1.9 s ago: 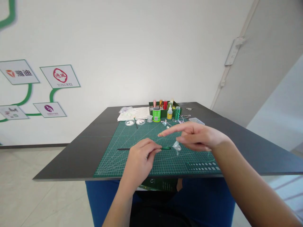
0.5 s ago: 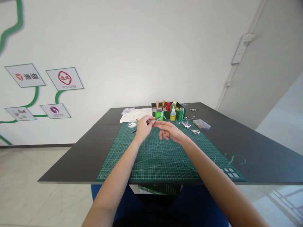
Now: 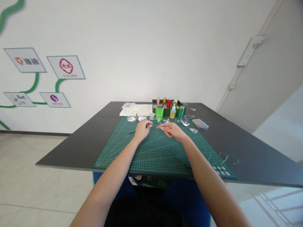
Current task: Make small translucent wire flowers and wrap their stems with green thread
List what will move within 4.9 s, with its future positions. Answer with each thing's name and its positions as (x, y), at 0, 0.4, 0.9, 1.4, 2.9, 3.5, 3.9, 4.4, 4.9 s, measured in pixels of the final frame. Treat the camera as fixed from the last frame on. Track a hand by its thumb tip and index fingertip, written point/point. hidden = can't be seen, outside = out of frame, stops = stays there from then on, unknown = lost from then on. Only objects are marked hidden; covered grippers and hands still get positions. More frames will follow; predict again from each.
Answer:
translucent wire flower on a dark stem: (152, 125) (153, 128) (157, 135) (161, 138) (159, 137) (161, 134) (157, 127) (150, 123) (148, 122)
left hand: (151, 125)/(153, 124) (151, 129)/(153, 128) (156, 135)/(157, 135) (160, 139)/(160, 138) (158, 137)/(158, 138) (161, 136)/(159, 134) (158, 129)/(156, 126) (152, 124)/(151, 122) (149, 124)/(149, 122)
right hand: (160, 128)/(156, 129) (162, 132)/(158, 132) (167, 127)/(161, 126) (166, 126)/(160, 123) (166, 126)/(160, 123) (165, 128)/(159, 125) (162, 130)/(157, 128) (160, 133)/(158, 133) (163, 132)/(161, 133)

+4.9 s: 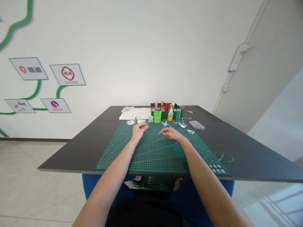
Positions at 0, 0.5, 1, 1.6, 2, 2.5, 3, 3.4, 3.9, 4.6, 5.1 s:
translucent wire flower on a dark stem: (147, 125) (146, 124) (146, 124) (149, 125) (149, 126) (149, 128) (152, 133) (155, 138) (158, 140) (157, 135) (157, 136)
green thread: (158, 132) (162, 127) (177, 123) (159, 124) (151, 130) (151, 132) (155, 128) (157, 128) stops
left hand: (148, 127)/(148, 125) (148, 126)/(148, 124) (148, 125)/(147, 123) (150, 127)/(150, 125) (149, 128)/(150, 126) (148, 129)/(150, 128) (151, 134)/(152, 134) (155, 139)/(156, 138) (158, 140)/(157, 140) (157, 137)/(156, 136) (155, 137)/(157, 137)
right hand: (161, 134)/(160, 134) (166, 130)/(163, 128) (178, 122)/(177, 123) (160, 128)/(159, 123) (154, 131)/(150, 132) (153, 134)/(150, 134) (159, 128)/(155, 128) (161, 126)/(157, 126) (161, 126)/(157, 125) (158, 130)/(157, 130) (160, 129)/(158, 128)

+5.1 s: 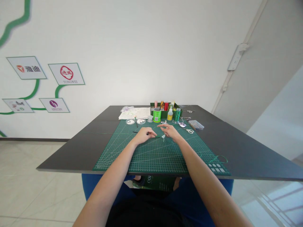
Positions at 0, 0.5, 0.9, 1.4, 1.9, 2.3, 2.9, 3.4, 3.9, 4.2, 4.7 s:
translucent wire flower on a dark stem: (156, 136) (152, 135) (156, 133) (144, 121) (143, 120) (147, 123) (150, 125) stops
green thread: (158, 128) (164, 120) (165, 120) (171, 122) (176, 122) (153, 122) (153, 125) stops
left hand: (155, 137)/(157, 137) (150, 135)/(153, 136) (156, 135)/(156, 134) (145, 123)/(144, 120) (145, 122)/(144, 119) (150, 125)/(150, 122) (150, 126)/(151, 123) (150, 127)/(151, 125) stops
right hand: (159, 128)/(157, 127) (169, 121)/(165, 118) (168, 122)/(166, 118) (171, 123)/(171, 122) (176, 125)/(176, 119) (153, 130)/(153, 121) (155, 128)/(151, 127) stops

